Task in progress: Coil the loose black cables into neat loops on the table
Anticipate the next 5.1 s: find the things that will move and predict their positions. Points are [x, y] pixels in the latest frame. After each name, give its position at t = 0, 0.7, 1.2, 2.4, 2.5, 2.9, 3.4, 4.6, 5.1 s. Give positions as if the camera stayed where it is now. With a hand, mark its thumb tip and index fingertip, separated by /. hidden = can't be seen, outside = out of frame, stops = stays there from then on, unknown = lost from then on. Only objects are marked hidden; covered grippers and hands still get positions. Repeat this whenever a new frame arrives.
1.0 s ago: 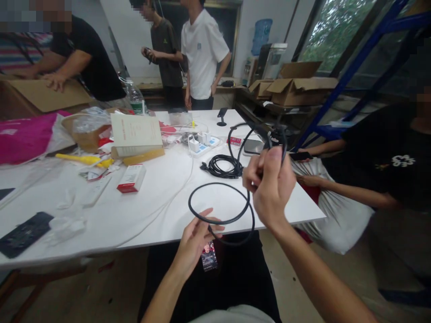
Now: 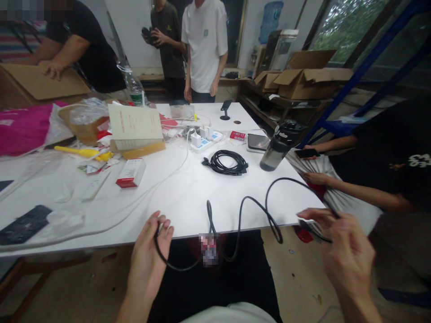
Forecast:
black cable: [239, 224] [213, 194] [210, 191] [212, 195] [212, 195] [212, 195] [212, 195] [212, 195] hidden
black cable: hidden hidden hidden [233, 155] [243, 150] [276, 129] [271, 172] [215, 201] [212, 190]
left hand: [157, 216]/[158, 212] [192, 186]/[191, 183] [193, 192]/[193, 186] [205, 194]/[206, 201] [205, 194]/[206, 201] [209, 199]/[208, 198] [220, 194]/[216, 186] [190, 202]/[190, 190] [197, 190]/[198, 183]

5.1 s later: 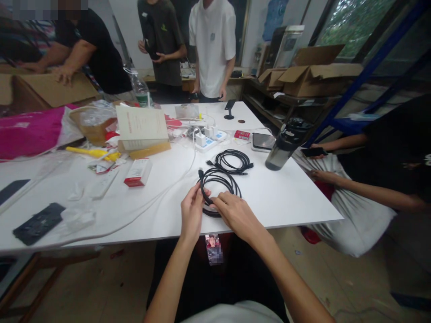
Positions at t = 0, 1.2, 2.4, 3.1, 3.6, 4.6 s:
black cable: [232, 161] [232, 161] [229, 157] [239, 150] [240, 163] [242, 221]
left hand: [203, 188]/[204, 182] [213, 213]/[213, 195] [211, 209]/[205, 189] [216, 167]/[216, 164] [200, 160]/[207, 163] [142, 210]/[156, 199]
right hand: [211, 208]/[211, 204] [224, 209]/[231, 191] [226, 168]/[229, 167] [240, 151]/[241, 155] unknown

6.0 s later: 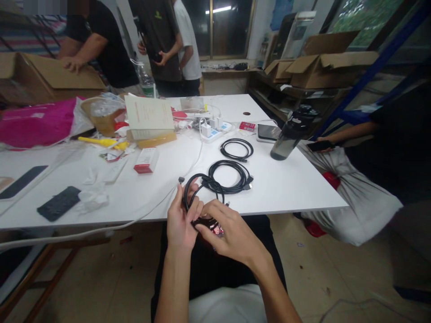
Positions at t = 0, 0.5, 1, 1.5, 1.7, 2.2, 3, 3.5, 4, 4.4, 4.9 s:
black cable: [202, 199] [223, 177] [226, 174] stops
black cable: [236, 149] [236, 149] [236, 149] [235, 149] [241, 150] [254, 144] [235, 162] [230, 165] [252, 201] [262, 215] [213, 205]
left hand: [182, 183]/[197, 183] [216, 168]/[213, 162] [215, 175]/[215, 164] [218, 172]/[219, 169] [225, 176]/[225, 175] [235, 195]/[231, 186] [216, 179]/[224, 172] [211, 180]/[218, 184] [149, 179]/[164, 175] [123, 180]/[120, 172] [166, 198]/[182, 192]
right hand: [200, 227]/[197, 222] [217, 201]/[223, 200] [226, 190]/[230, 184] [237, 159]/[241, 155] [236, 158]/[241, 160] [245, 150]/[248, 151] [222, 183]/[225, 179] [222, 189]/[220, 186] [370, 199]/[335, 188] unknown

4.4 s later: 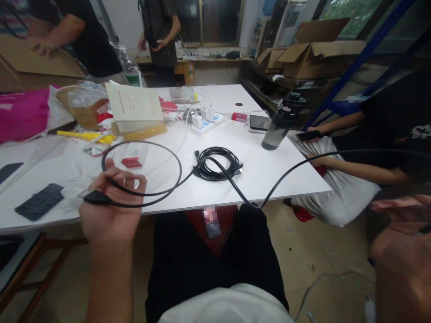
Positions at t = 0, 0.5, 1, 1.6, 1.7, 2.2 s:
black cable: [253, 202] [204, 195] [200, 177] [214, 156] stops
left hand: [107, 173]/[103, 164] [155, 190]/[173, 183] [167, 164]/[192, 167] [205, 158]/[197, 149] [204, 160]/[194, 149] [203, 164]/[198, 151]

